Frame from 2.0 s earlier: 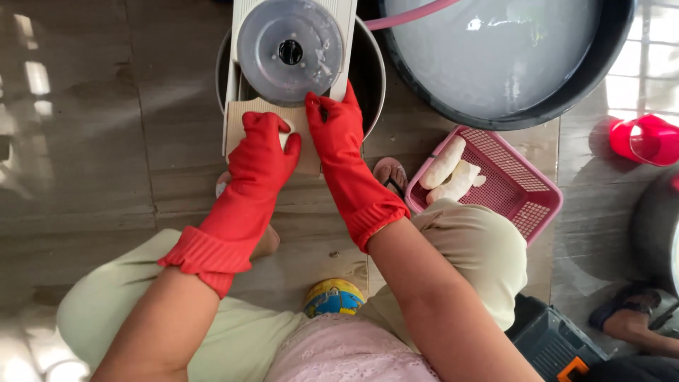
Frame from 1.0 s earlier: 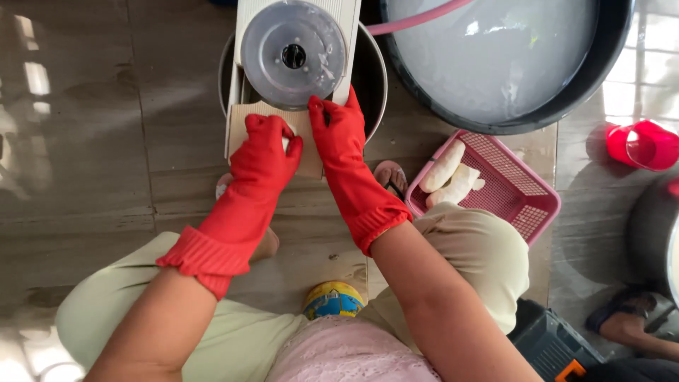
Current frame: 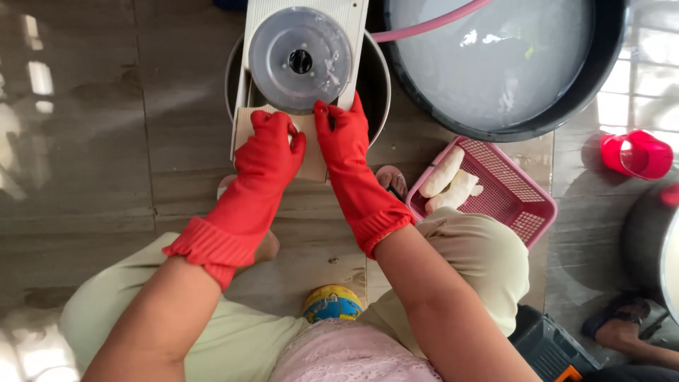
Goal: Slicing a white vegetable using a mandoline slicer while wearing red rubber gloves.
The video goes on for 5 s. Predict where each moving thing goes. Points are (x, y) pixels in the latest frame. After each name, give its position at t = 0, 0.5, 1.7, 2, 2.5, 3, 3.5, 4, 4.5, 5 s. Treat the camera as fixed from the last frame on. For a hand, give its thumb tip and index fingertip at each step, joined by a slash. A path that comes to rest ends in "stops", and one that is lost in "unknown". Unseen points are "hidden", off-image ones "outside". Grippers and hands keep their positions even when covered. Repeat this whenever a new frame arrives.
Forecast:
small white vegetable stub: (289, 135) (287, 135) hidden hidden (289, 134) (296, 129) (287, 124) (278, 120) (295, 117) (302, 113)
left hand: (299, 139)/(289, 137) (295, 138)/(285, 137) (307, 83)/(293, 95) (295, 133)/(281, 140) (293, 136)/(279, 143) (300, 131)/(288, 136) (295, 102)/(281, 110) (281, 131)/(271, 104) (300, 126)/(287, 100) (302, 124)/(296, 93)
right hand: (316, 109)/(323, 100) (314, 109)/(314, 107) (312, 113)/(318, 107) (313, 110)/(320, 106) (312, 111)/(317, 107) (316, 107)/(320, 105) (314, 111)/(318, 110) (315, 103)/(318, 106) (321, 105)/(326, 106) (324, 151)/(323, 126)

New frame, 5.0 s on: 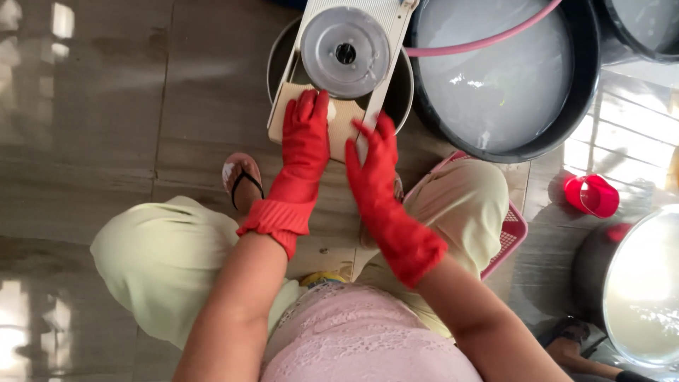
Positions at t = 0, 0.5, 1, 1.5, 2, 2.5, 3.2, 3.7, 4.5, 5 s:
small white vegetable stub: (328, 110) (323, 117) (325, 123) (323, 128) (323, 125) (316, 126) hidden hidden hidden hidden
yellow and blue stool: (323, 281) (329, 296) (321, 295) (325, 267) stops
left hand: (325, 120)/(325, 92) (322, 127)/(319, 99) (323, 136)/(323, 107) (322, 136)/(320, 113) (323, 133)/(320, 107) (310, 143)/(313, 113) (329, 89)/(315, 90) (340, 74)/(335, 72) (336, 57)/(330, 64) (336, 61)/(335, 60)
right hand: (351, 143)/(356, 120) (306, 290)/(310, 285) (298, 309)/(303, 313) (312, 232)/(300, 222) (341, 117)/(344, 110) (337, 116)/(339, 112) (338, 120)/(340, 110) stops

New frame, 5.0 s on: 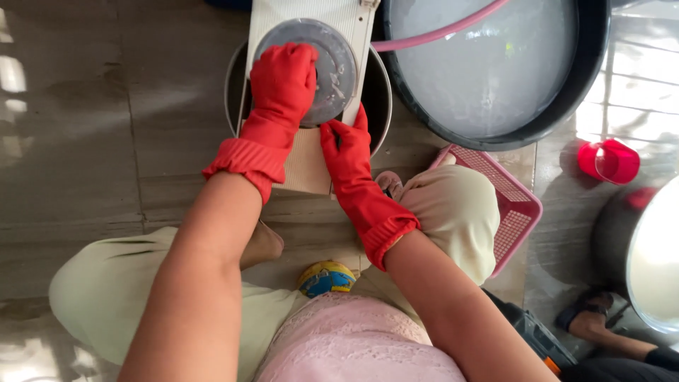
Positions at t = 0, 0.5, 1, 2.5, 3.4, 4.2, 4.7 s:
left hand: (310, 62)/(308, 60) (306, 71)/(308, 66) (307, 83)/(308, 84) (292, 124)/(296, 101) (309, 82)/(313, 62) (326, 82)/(333, 61) (323, 65)/(327, 43)

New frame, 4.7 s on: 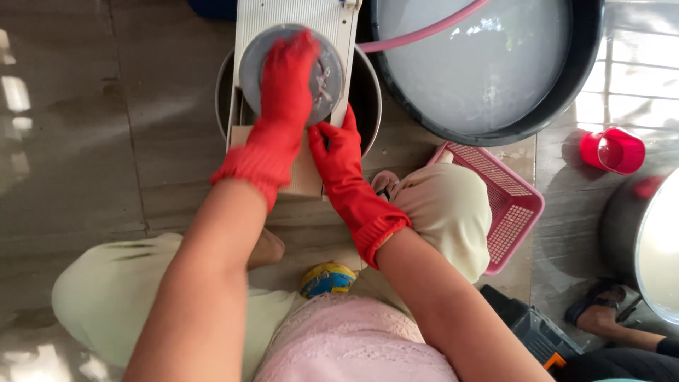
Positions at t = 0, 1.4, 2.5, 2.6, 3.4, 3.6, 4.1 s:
left hand: (313, 64)/(317, 43) (313, 62)/(313, 39) (281, 134)/(287, 114) (295, 139)/(283, 126) (306, 133)/(297, 96) (306, 82)/(288, 47) (302, 85)/(283, 52)

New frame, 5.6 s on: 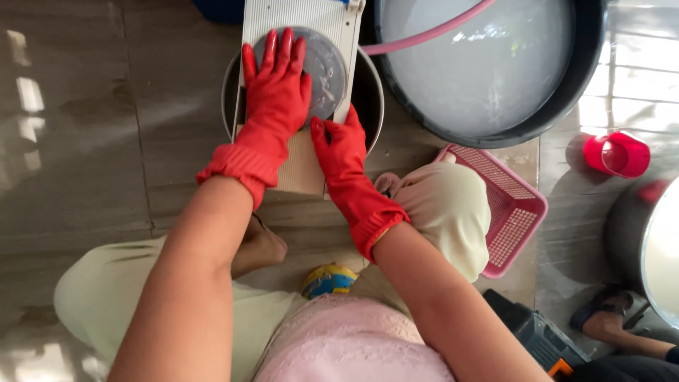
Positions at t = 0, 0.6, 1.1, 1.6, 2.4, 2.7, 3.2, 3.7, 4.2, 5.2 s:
thick peeled white root vegetable: hidden hidden hidden hidden hidden hidden (459, 196) (459, 196) (459, 196) (480, 172)
left hand: (308, 74)/(301, 39) (307, 98)/(303, 65) (307, 108)/(303, 75) (309, 117)/(307, 81) (305, 86)/(293, 50) (321, 124)/(323, 106) (318, 181)/(317, 159) (390, 131)/(402, 99) (335, 117)/(335, 87) (340, 128)/(329, 109)
right hand: (314, 125)/(318, 120) (314, 124)/(318, 120) (312, 127)/(316, 120) (309, 127)/(312, 128) (311, 132)/(311, 127) (309, 128)/(312, 120) (320, 129)/(334, 102) (384, 95)/(369, 80) (533, 187)/(529, 184) (493, 173)/(465, 170)

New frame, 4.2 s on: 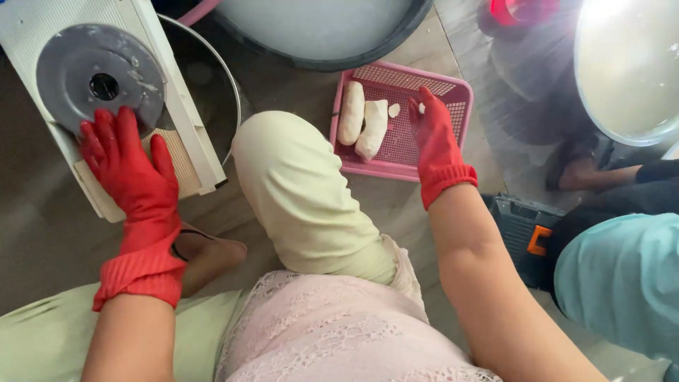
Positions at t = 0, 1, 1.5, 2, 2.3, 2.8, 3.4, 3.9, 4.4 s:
thick peeled white root vegetable: (372, 129) (369, 104) (392, 70) (89, 150) (96, 184) (129, 202) (143, 206) (147, 206) (143, 199)
left hand: (160, 140)/(131, 112) (149, 156)/(122, 144) (166, 192)/(138, 169) (169, 196)/(30, 160) (163, 202)/(85, 178) (177, 218)/(138, 217) (184, 235)/(140, 215) (187, 234)/(145, 214) (181, 226)/(141, 208)
right hand: (426, 90)/(423, 89) (380, 98)/(358, 108) (375, 112)/(365, 76) (131, 183)/(114, 126) (121, 195)/(114, 165) (146, 155)/(142, 140) (172, 139)/(161, 125) (172, 142)/(156, 132) (172, 141)/(156, 131)

